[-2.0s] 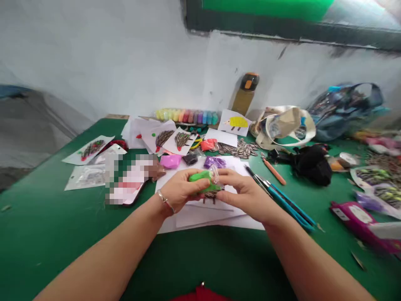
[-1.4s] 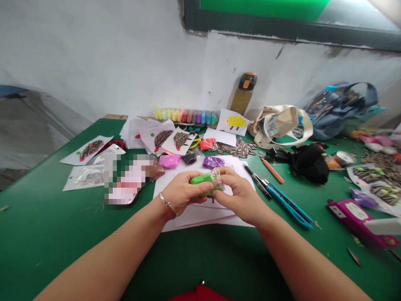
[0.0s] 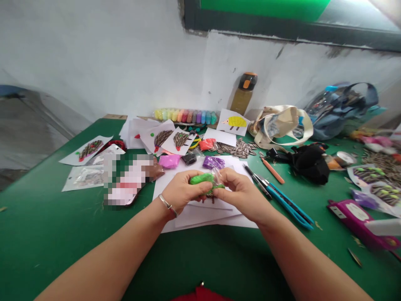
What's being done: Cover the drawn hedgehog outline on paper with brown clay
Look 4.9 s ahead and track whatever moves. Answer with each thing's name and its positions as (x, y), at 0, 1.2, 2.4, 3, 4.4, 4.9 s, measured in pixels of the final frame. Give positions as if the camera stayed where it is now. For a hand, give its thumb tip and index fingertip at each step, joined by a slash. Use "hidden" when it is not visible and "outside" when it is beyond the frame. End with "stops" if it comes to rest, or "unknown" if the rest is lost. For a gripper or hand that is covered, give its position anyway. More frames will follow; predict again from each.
bag of green clay: (206, 181) (185, 165) (186, 159) (185, 165) (186, 170) (186, 170)
left hand: (217, 185)/(211, 185) (188, 155)/(184, 161) (186, 162)/(183, 158) (186, 170)/(183, 157) (219, 182)/(218, 185) (217, 182)/(217, 185)
right hand: (215, 191)/(219, 191) (233, 167)/(232, 173) (230, 173)/(232, 173) (231, 169)/(233, 164) (218, 186)/(208, 181) (218, 186)/(211, 189)

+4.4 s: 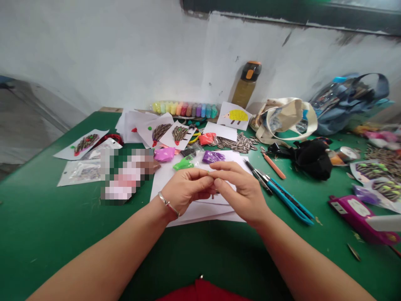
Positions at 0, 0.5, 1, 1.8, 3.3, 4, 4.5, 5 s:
left hand: (219, 177)/(217, 180) (217, 177)/(216, 181) (219, 178)/(215, 191) (191, 155)/(192, 159) (192, 159)/(192, 164) (193, 160)/(193, 165) (199, 172)/(201, 173) (199, 174)/(202, 174)
right hand: (218, 182)/(207, 176) (217, 181)/(211, 184) (214, 187)/(206, 182) (226, 172)/(224, 171) (215, 182)/(209, 186) (220, 184)/(209, 187) (220, 185)/(213, 191) (215, 184)/(215, 189)

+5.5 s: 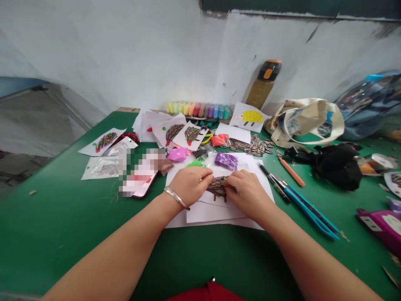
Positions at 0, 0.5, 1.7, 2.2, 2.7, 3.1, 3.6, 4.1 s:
bag of green clay: (197, 163) (197, 163) (212, 168) (223, 184) (222, 186) (220, 188) (221, 193) (224, 188)
left hand: (212, 175)/(214, 178) (210, 172)/(211, 174) (213, 172)/(215, 164) (227, 179)/(223, 189) (226, 182)/(226, 187) (227, 183)/(223, 191) (231, 187)/(228, 194) (229, 180)/(227, 187)
right hand: (228, 186)/(227, 191) (234, 185)/(228, 188) (244, 174)/(234, 170) (244, 176)/(234, 174) (239, 182)/(234, 184) (231, 183)/(225, 177) (233, 188)/(229, 188) (239, 185)/(241, 186)

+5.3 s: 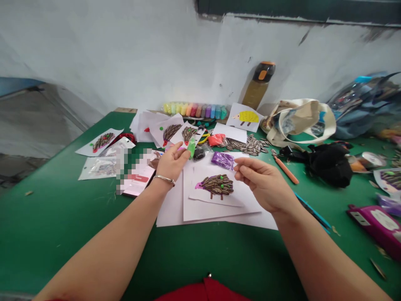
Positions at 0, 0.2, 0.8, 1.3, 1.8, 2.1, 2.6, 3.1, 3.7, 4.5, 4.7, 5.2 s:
bag of green clay: (192, 146) (200, 151) stops
left hand: (190, 152)/(182, 142) (193, 155)/(188, 143) (197, 156)/(198, 151) (200, 159)/(202, 156) (203, 161)/(205, 158) (202, 161)/(204, 158) (201, 161)/(203, 159) (201, 161)/(202, 159) (201, 161)/(203, 160) (200, 161)/(203, 160) (199, 160)/(202, 159) (195, 157)/(199, 161)
right hand: (241, 166)/(238, 161) (239, 165)/(237, 172) (243, 161)/(240, 171) (238, 166)/(235, 174) (234, 170)/(229, 172) (234, 172)/(231, 170) (233, 173)/(233, 176) (234, 172)/(232, 179) (236, 173)/(230, 169) (234, 171)/(233, 176) (236, 173)/(230, 173) (208, 168)/(203, 170)

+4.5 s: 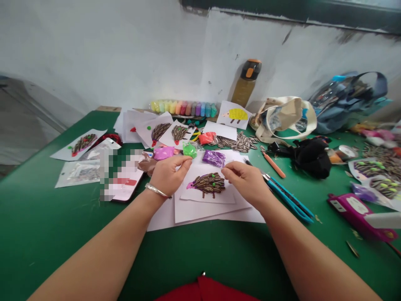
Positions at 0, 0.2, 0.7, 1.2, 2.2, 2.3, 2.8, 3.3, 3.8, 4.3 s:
left hand: (190, 161)/(193, 160) (189, 160)/(193, 159) (184, 157)/(189, 161) (186, 159)/(190, 166) (189, 163)/(192, 168) (189, 163)/(192, 168) (188, 163)/(191, 165) (188, 162)/(191, 163) (186, 160)/(188, 156) (190, 155)/(189, 169)
right hand: (225, 170)/(224, 174) (226, 171)/(221, 171) (199, 168)/(194, 170) (204, 175)/(194, 176) (206, 175)/(196, 177) (208, 174)/(198, 176) (228, 160)/(219, 159) (224, 169)/(221, 174) (229, 168)/(226, 170) (230, 162)/(228, 165)

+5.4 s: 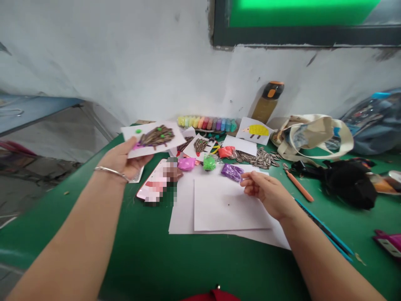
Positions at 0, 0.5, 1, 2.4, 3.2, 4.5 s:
paper with pink-faced hedgehog: (154, 137) (117, 146) (126, 148) stops
blank white paper sheet: (229, 204) (229, 204) (229, 204) (236, 209) stops
left hand: (139, 138)/(142, 138) (104, 145)/(113, 147) unknown
right hand: (252, 171)/(244, 177) (250, 174)/(242, 179) (239, 185)/(235, 186) (245, 187)/(237, 185) (242, 190)/(235, 191) (252, 180)/(243, 178)

